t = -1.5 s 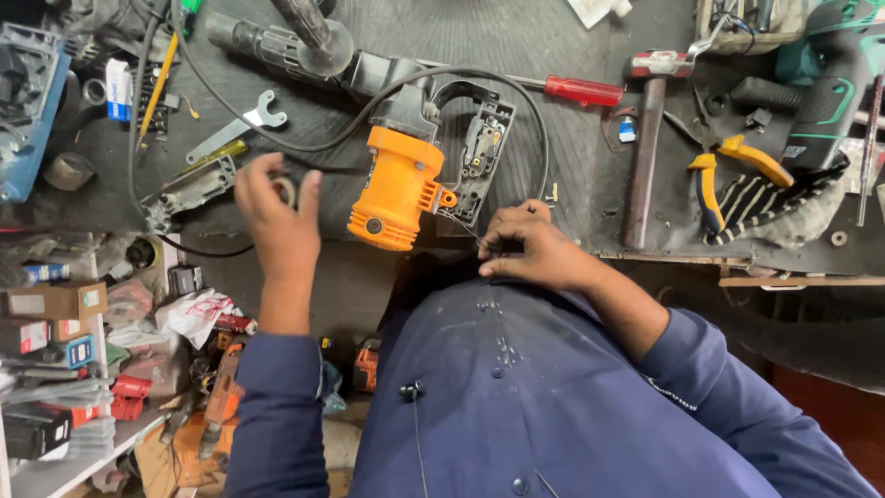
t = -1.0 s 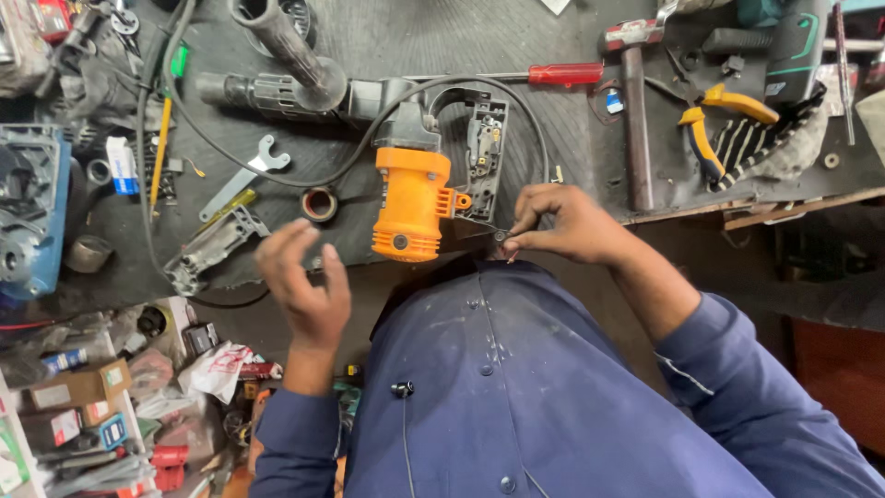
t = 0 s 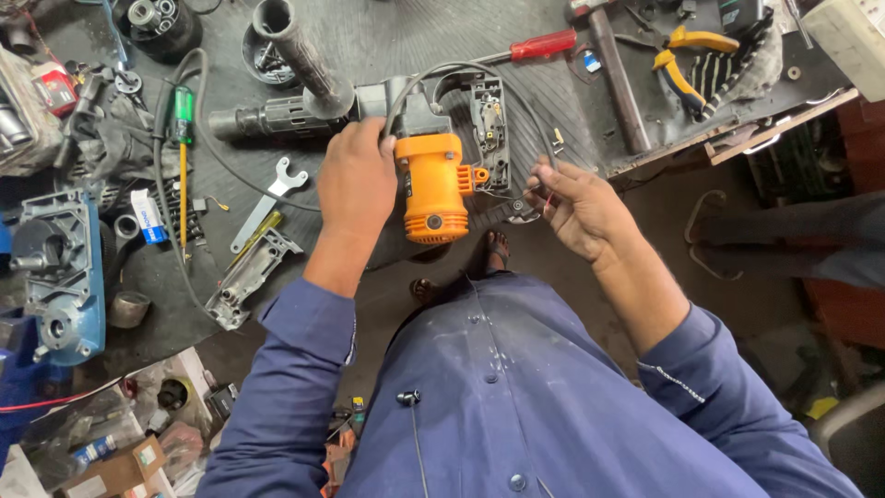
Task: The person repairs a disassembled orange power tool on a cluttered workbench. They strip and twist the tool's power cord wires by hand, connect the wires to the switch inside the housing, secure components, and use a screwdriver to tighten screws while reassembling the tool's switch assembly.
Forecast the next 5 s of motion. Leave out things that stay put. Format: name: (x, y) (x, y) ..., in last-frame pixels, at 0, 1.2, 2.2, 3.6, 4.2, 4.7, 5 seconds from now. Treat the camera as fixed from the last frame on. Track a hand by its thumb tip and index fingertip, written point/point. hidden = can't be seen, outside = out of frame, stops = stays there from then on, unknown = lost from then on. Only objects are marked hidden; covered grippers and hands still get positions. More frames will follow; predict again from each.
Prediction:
black power cord: (391, 118) (379, 292) (395, 295) (369, 274) (369, 257) (371, 272) (365, 267)
left hand: (393, 140)/(380, 118) (488, 201)/(481, 176) (528, 235)/(508, 223) (499, 165)/(497, 157) (495, 150)/(481, 148) (509, 163)/(494, 154) (508, 164)/(495, 153)
right hand: (547, 162)/(539, 151) (530, 156)/(525, 135) (516, 165)/(480, 148) (519, 147)/(497, 132) (514, 141)/(497, 137) (500, 142)/(494, 129) (501, 139)/(495, 130)

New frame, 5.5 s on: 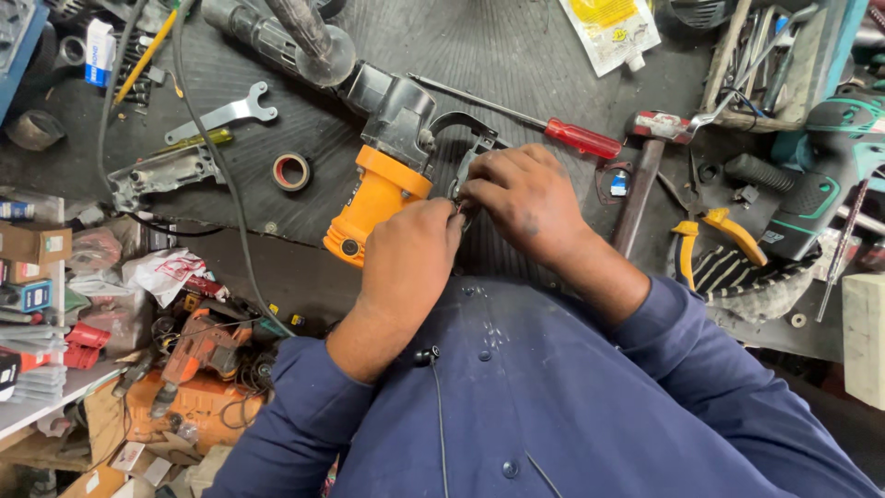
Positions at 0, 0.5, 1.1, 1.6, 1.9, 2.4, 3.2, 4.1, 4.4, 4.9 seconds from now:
red-handled screwdriver: (556, 130) (556, 130) (563, 131) (681, 159) (584, 159) (567, 153) (503, 181) (480, 208) (454, 175) (476, 178)
left hand: (460, 219)/(442, 224) (460, 210)/(442, 214) (457, 212)/(443, 215) (458, 214)/(445, 209) (459, 213)/(445, 215) (460, 213)/(446, 215) (462, 211)/(449, 213) (458, 218)/(445, 212) (457, 215)/(444, 213) (467, 218)/(448, 202)
right hand: (475, 202)/(468, 193) (492, 187)/(481, 167) (579, 149)/(585, 122) (672, 171)/(829, 116) (597, 172)/(702, 106) (564, 174)/(652, 101) (489, 196)/(504, 133) (469, 204)/(473, 159) (459, 228)/(433, 194) (504, 215)/(465, 185)

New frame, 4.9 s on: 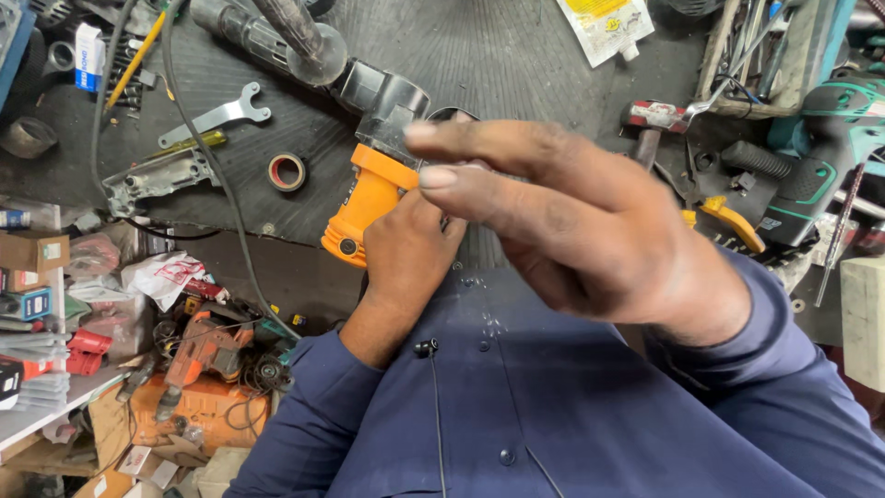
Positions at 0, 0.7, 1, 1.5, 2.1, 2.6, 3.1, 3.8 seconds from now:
red-handled screwdriver: (466, 176) (497, 180) (498, 173) (517, 156) (462, 165) (479, 169) (495, 195) (472, 180)
right hand: (497, 213)/(455, 184) (467, 247)/(474, 200) (490, 229)/(493, 190) (470, 220)/(479, 166) (481, 220)/(491, 170) (481, 222)/(498, 181) (492, 203)/(508, 156) (488, 206)/(511, 171)

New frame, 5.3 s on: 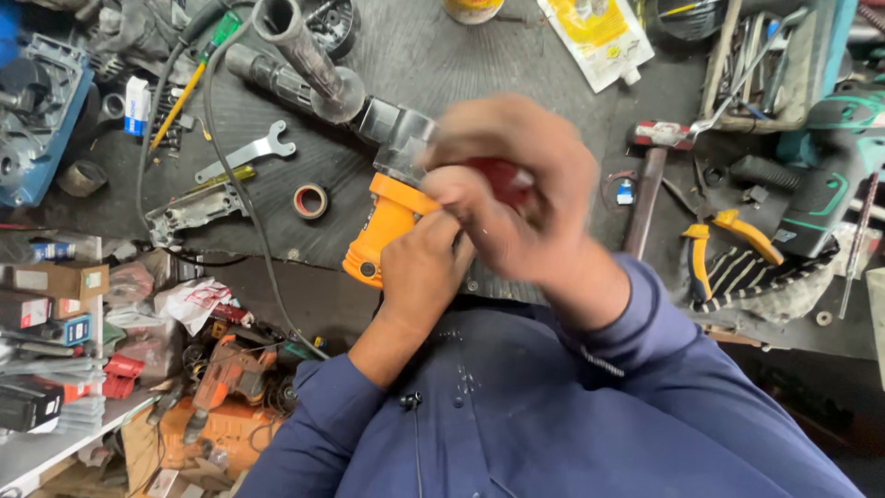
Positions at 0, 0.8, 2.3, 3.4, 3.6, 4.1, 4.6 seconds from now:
black power cord: (267, 257) (269, 261) (270, 278) (271, 263) stops
red-handled screwdriver: (501, 180) hidden (478, 190) (437, 239) hidden hidden hidden
right hand: (431, 192)/(444, 162) (496, 165)/(458, 187) (510, 160)/(459, 154) (404, 240)/(399, 247) (451, 187)/(436, 191) (541, 208)/(522, 212) (558, 136)/(521, 177)

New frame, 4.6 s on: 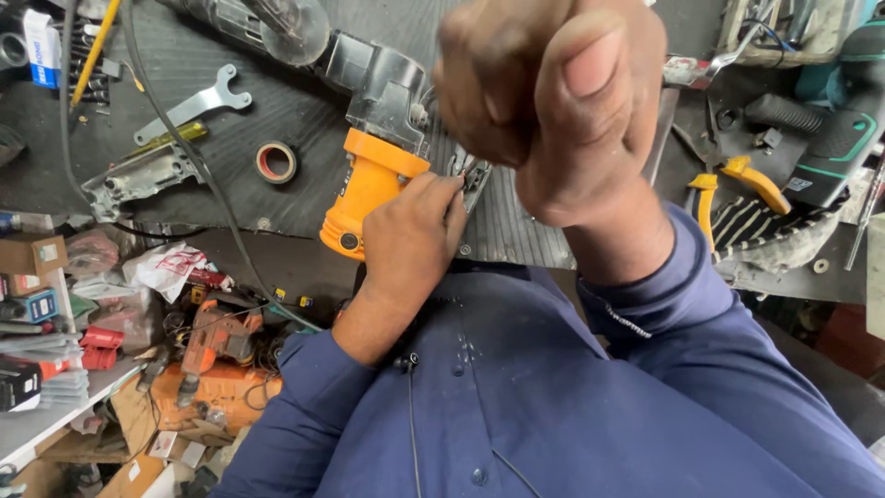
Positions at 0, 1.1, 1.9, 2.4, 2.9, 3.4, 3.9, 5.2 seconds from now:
orange rotary hammer power tool: (386, 122) (386, 122) (392, 128) (392, 124) (391, 125) (387, 124) (378, 109) (380, 141)
black power cord: (238, 238) (233, 180) (233, 180) (233, 180) (233, 180) (233, 180) (233, 180) (249, 230)
red-handled screwdriver: hidden (495, 131) (494, 147) (578, 27) (530, 91) (538, 123) (552, 173) (450, 214)
left hand: (462, 197)/(459, 184) (459, 110)/(467, 92) (503, 244)/(460, 243) (656, 69)/(536, 155) (493, 166)/(438, 252) (444, 165)/(411, 238) (646, 207)/(604, 216) (459, 220)/(450, 191)
right hand: (615, 70)/(533, 127) (451, 215)/(531, 103) (454, 203)/(491, 98) (458, 195)/(489, 94) (459, 197)/(489, 96) (457, 195)/(489, 98) (477, 184)/(490, 86) (477, 180)/(495, 116)

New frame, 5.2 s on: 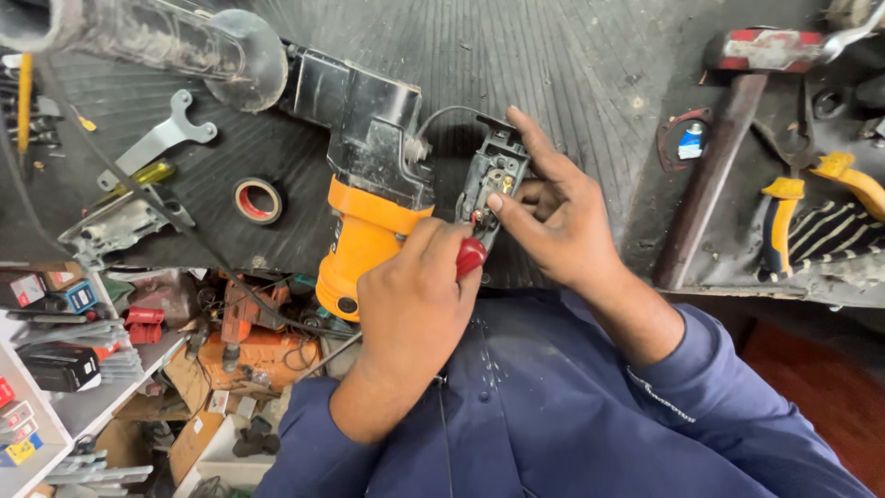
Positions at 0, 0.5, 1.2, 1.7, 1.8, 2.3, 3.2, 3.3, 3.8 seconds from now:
black power cord: (242, 284) (222, 265) (239, 287) (239, 287) (239, 287) (239, 287) (235, 269) (237, 271) (233, 281)
red-handled screwdriver: (467, 257) (471, 265) (330, 376) (37, 178) (56, 164) (91, 167) stops
left hand: (478, 259)/(466, 229) (477, 268)/(470, 234) (345, 351)/(326, 324) (144, 192)/(150, 158) (151, 188)/(156, 145) (307, 309)/(301, 287) (457, 307)/(456, 263) stops
right hand: (497, 200)/(517, 117) (498, 208)/(520, 124) (501, 284)/(494, 246) (479, 282)/(465, 245) (480, 279)/(469, 245) (480, 276)/(474, 246) (486, 290)/(487, 237) (487, 290)/(497, 238) (483, 279)/(467, 243)

